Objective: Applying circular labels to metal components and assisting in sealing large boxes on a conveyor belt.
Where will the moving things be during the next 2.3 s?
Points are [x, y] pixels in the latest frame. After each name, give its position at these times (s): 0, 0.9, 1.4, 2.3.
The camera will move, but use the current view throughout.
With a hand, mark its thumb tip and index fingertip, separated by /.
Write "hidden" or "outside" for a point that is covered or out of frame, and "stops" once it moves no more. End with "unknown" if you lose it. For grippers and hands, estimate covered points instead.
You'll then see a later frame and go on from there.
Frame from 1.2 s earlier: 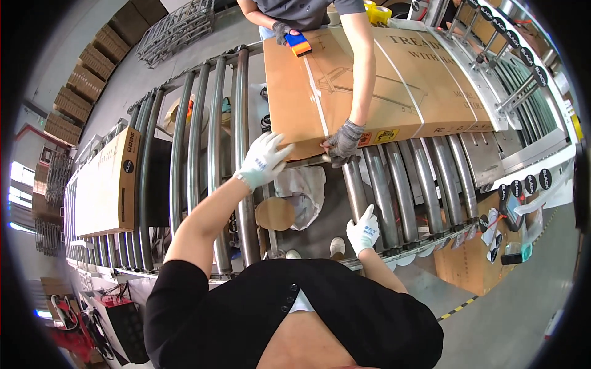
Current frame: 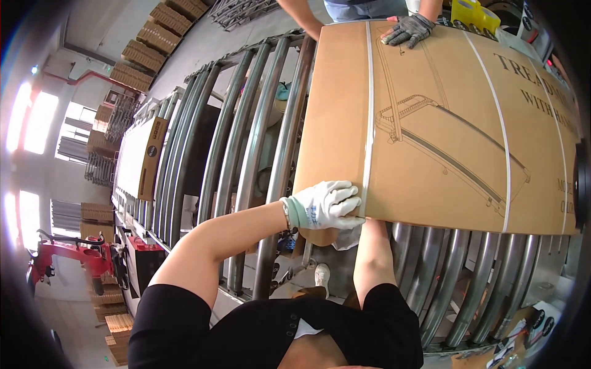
blue and orange tape dispenser with yellow tape: hidden [367, 218] [348, 303] [283, 236]
left hand: [346, 214]/[363, 220] [351, 213]/[367, 220] [339, 218]/[352, 212] [270, 191]/[284, 197]
right hand: [378, 182]/[378, 179] [376, 203]/[370, 196] [367, 295]/[350, 280] [272, 284]/[290, 243]

